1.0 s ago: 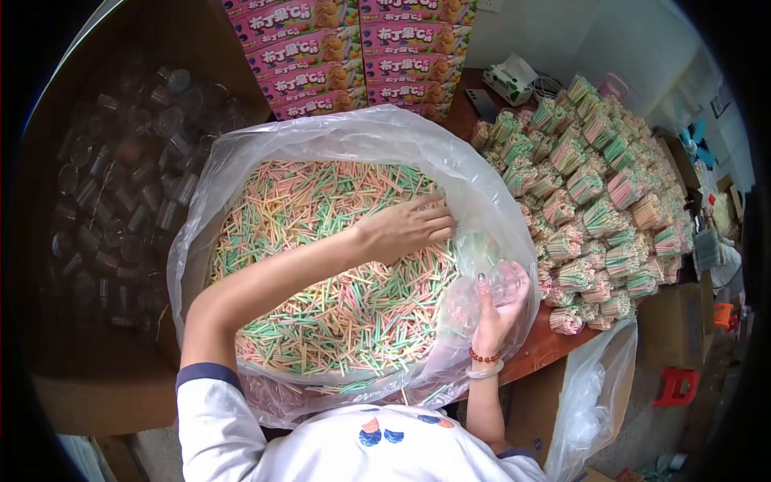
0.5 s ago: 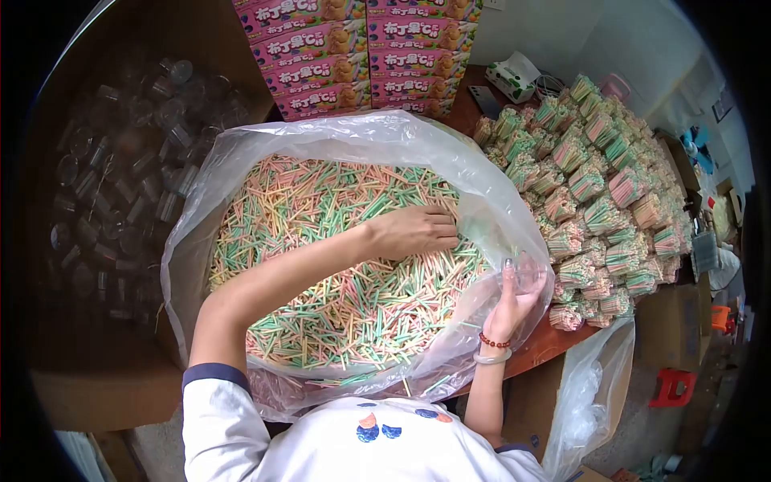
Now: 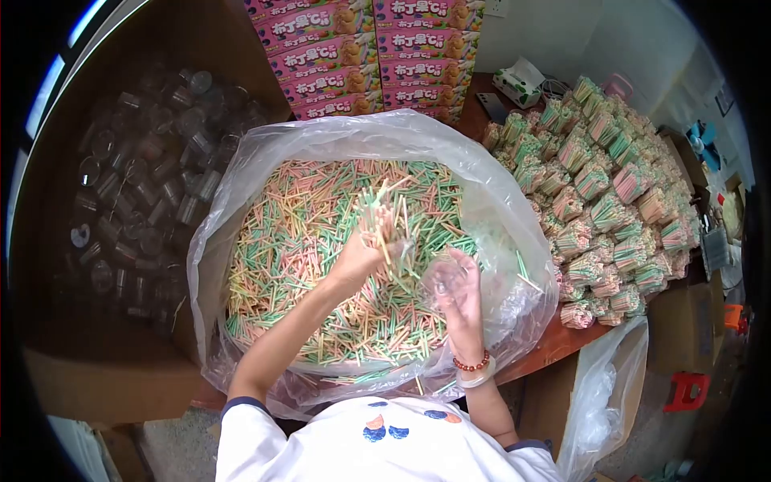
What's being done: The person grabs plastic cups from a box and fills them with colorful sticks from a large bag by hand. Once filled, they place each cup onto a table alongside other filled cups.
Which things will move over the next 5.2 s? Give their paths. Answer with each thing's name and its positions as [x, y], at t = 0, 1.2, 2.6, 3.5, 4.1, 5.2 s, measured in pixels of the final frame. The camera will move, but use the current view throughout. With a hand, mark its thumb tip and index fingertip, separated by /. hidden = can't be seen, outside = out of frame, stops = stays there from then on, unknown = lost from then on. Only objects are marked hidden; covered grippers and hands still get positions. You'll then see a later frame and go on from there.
clear plastic cup: [447, 278] [450, 259] [396, 262] [385, 283] [376, 285] [382, 287]
handful of colorful sticks: [388, 224] [450, 253] [396, 262] hidden hidden hidden
handful of colorful sticks: hidden hidden [322, 215] [375, 278] [370, 278] [378, 285]
left hand: [401, 240]/[397, 216] [367, 297]/[396, 242] [339, 226]/[351, 203] [361, 269]/[348, 229] [347, 277]/[353, 251] [355, 288]/[360, 273]
right hand: [434, 291]/[456, 253] [425, 281]/[448, 239] [380, 286]/[400, 240] [367, 297]/[400, 245] [354, 300]/[394, 239] [365, 299]/[400, 250]

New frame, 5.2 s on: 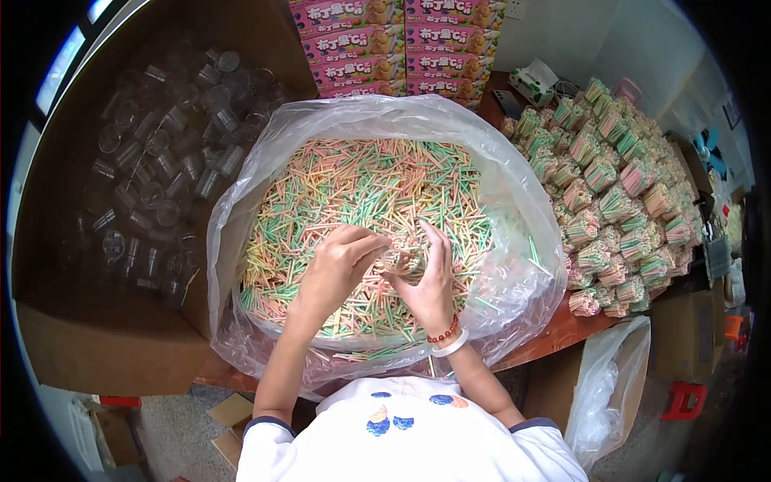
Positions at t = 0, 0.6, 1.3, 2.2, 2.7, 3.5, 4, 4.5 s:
clear plastic cup: [405, 258] [408, 253] [420, 257] [439, 257] [413, 261] [412, 267] [438, 280] [636, 313]
handful of colorful sticks: [401, 254] [403, 250] [414, 252] [436, 255] [409, 258] [410, 262] [434, 278] [639, 312]
left hand: [380, 255]/[385, 241] [371, 267]/[389, 252] [386, 256]/[392, 242] [352, 266]/[362, 251] [397, 270]/[402, 255] [398, 278]/[411, 264] [428, 291]/[427, 232] [338, 240]/[338, 209]
right hand: [387, 270]/[424, 222] [412, 253]/[413, 233] [418, 264]/[424, 238] [427, 273]/[447, 234] [401, 278]/[418, 238] [399, 278]/[419, 240] [428, 301]/[459, 253] [628, 313]/[651, 308]

